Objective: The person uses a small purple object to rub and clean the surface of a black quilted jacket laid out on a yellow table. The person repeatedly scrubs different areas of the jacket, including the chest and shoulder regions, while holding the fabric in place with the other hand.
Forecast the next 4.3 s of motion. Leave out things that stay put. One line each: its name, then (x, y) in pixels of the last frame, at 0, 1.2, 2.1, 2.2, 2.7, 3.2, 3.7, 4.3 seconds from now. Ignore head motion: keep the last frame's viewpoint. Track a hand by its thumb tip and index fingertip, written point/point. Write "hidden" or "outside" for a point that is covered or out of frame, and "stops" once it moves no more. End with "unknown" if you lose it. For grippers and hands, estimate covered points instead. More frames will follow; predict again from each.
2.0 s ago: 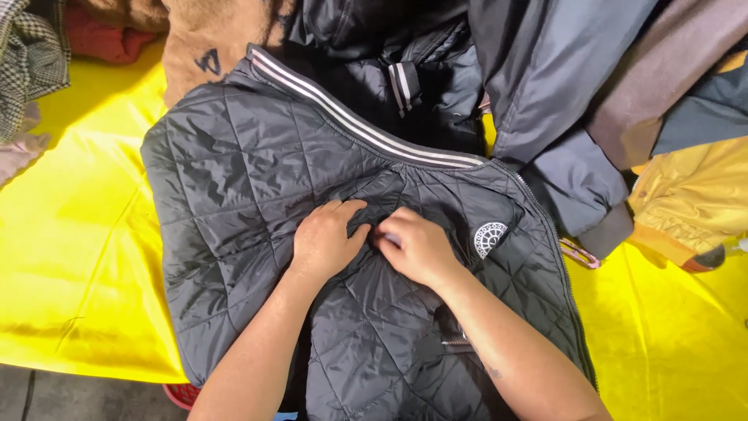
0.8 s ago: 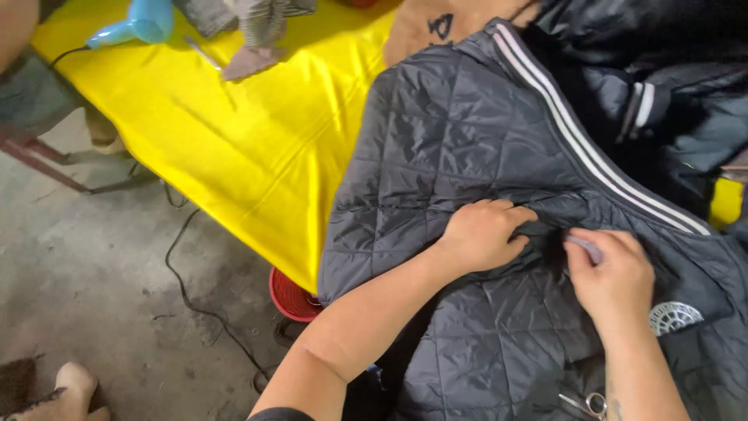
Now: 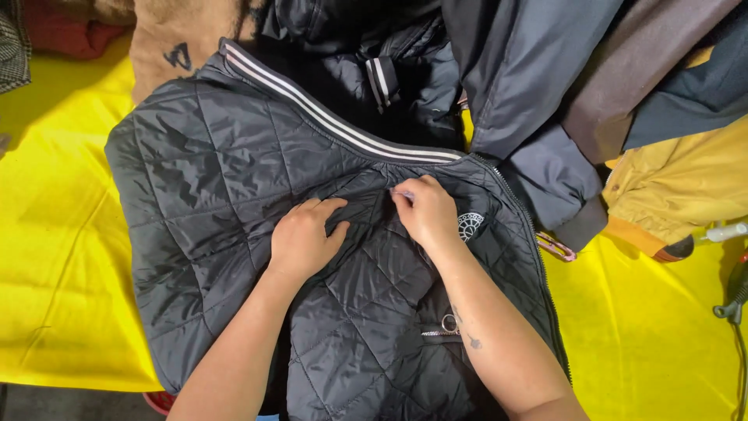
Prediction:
small purple cleaning pad: (403, 194) (402, 245) (421, 235) (413, 246) (400, 247) (407, 246) (415, 245) (428, 219)
black quilted jacket: (333, 240) (350, 255) (380, 242) (378, 245) (350, 255) (338, 251) (375, 246) (333, 252)
left hand: (341, 223)/(342, 202) (343, 223)/(344, 201) (351, 217)/(348, 206) (352, 216)/(349, 204) (348, 221)/(345, 207) (366, 226)/(365, 228) (394, 192)/(394, 187) (377, 246)/(375, 220)
right hand: (397, 197)/(396, 192) (391, 247)/(390, 240) (409, 232)/(408, 229) (403, 244)/(397, 238) (390, 251)/(389, 245) (396, 244)/(396, 236) (401, 245)/(398, 239) (421, 220)/(416, 216)

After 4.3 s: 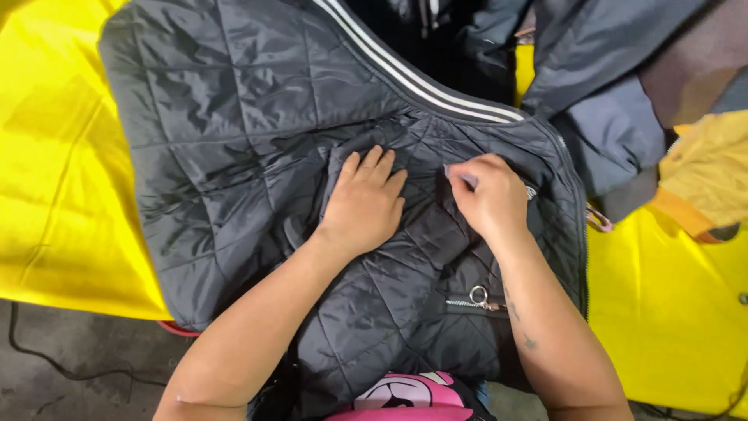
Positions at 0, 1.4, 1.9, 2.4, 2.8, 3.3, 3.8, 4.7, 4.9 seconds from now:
small purple cleaning pad: (463, 177) (741, 224) hidden hidden hidden (550, 184) (453, 192) (437, 191) (466, 207)
right hand: (455, 177)/(449, 171) (727, 217)/(737, 211) (703, 227)/(710, 224) (720, 221)/(724, 221) outside (566, 182)/(563, 162) (460, 181)/(449, 173) (447, 188)/(437, 177) (479, 203)/(469, 192)

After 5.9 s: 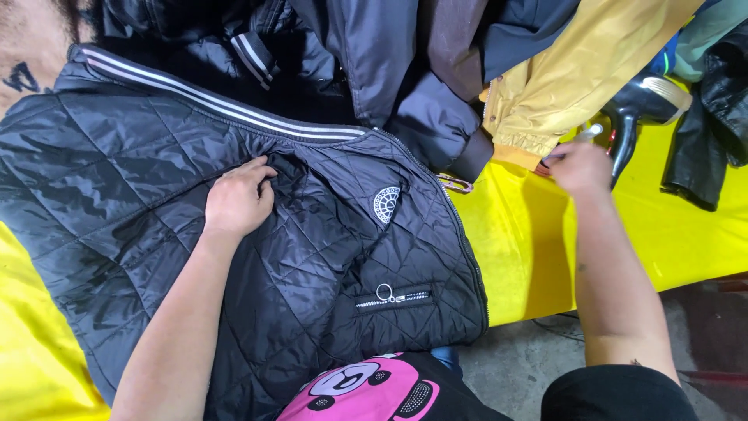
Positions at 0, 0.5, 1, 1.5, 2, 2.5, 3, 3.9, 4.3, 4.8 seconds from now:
small purple cleaning pad: hidden hidden hidden hidden hidden hidden (593, 163) (349, 232) (316, 278) (323, 273)
black quilted jacket: (240, 228) (237, 228) (234, 230) (238, 236) (240, 238) (239, 241) stops
left hand: (265, 184)/(274, 174) (266, 184)/(276, 174) (267, 183)/(276, 173) (267, 185)/(276, 174) (266, 186)/(275, 175) (266, 186)/(275, 175) (267, 185)/(275, 175) (287, 327)/(273, 286) (299, 356)/(269, 307) (298, 356)/(271, 308)
right hand: (556, 158)/(549, 156) (561, 150)/(557, 154) (560, 154)/(556, 152) (557, 155)/(554, 153) (559, 154)/(558, 148) (553, 155)/(557, 148) (601, 163)/(602, 158) (352, 238)/(351, 226) (313, 283)/(305, 280) (320, 279)/(317, 274)

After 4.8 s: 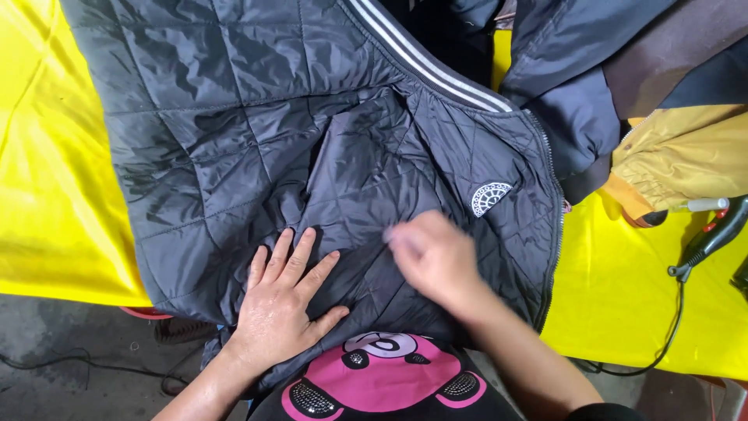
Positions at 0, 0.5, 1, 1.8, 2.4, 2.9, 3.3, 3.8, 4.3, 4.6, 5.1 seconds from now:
small purple cleaning pad: (400, 239) (398, 242) (375, 263) (417, 220) (393, 235) (387, 227) (422, 195) (406, 201) (402, 211) (378, 240) (396, 215)
right hand: (395, 242)/(393, 237) (391, 246)/(391, 239) (368, 261)/(366, 254) (406, 221)/(406, 217) (388, 236)/(384, 230) (381, 230)/(377, 227) (410, 198)/(410, 198) (398, 200)/(403, 203) (396, 209)/(400, 213) (373, 233)/(373, 233) (386, 215)/(384, 211)

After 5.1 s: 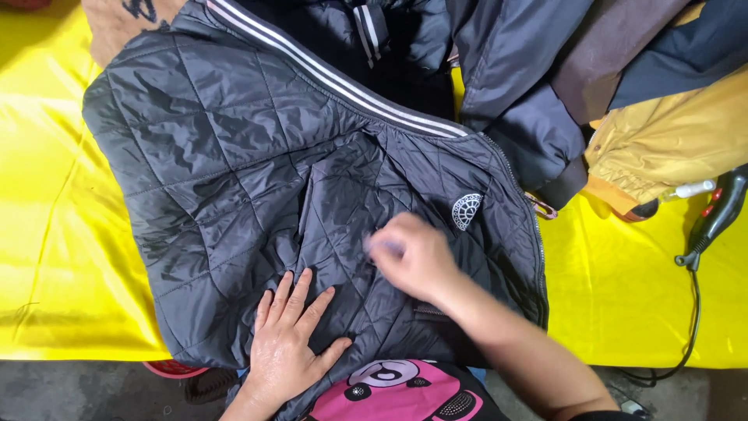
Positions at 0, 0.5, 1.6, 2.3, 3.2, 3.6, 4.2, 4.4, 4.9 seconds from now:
small purple cleaning pad: (383, 246) (389, 217) (389, 224) (379, 262) (395, 216) (397, 217) (398, 217) (387, 242) (396, 217)
right hand: (374, 247)/(372, 243) (380, 224)/(379, 220) (373, 229)/(376, 228) (366, 261)/(366, 256) (381, 221)/(383, 216) (384, 223)/(385, 220) (385, 222)/(386, 219) (375, 246)/(375, 238) (385, 225)/(384, 218)

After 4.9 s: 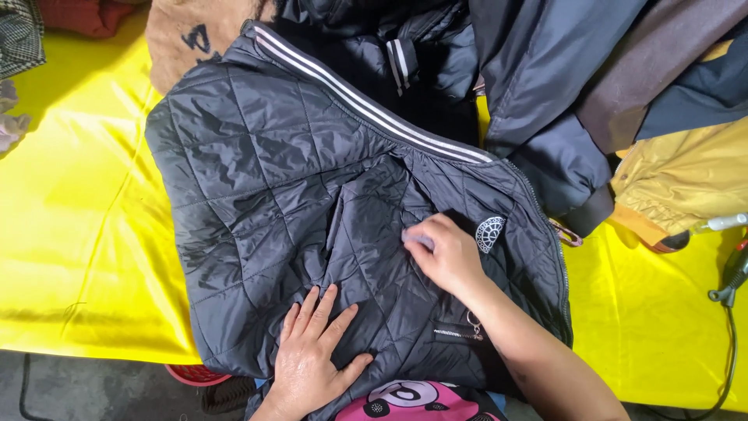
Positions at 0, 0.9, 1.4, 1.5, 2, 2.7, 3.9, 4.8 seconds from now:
small purple cleaning pad: (417, 239) (402, 273) (391, 282) (396, 272) (408, 246) (394, 283) (383, 284) (389, 259)
left hand: (370, 355)/(355, 307) (369, 354)/(355, 307) (363, 359)/(349, 308) (361, 358)/(346, 307) (352, 351)/(337, 304) (364, 354)/(349, 305) stops
right hand: (406, 246)/(406, 239) (392, 271)/(394, 271) (379, 280)/(380, 279) (383, 269)/(385, 270) (398, 249)/(397, 254) (388, 272)/(389, 281) (375, 281)/(375, 280) (379, 255)/(378, 256)

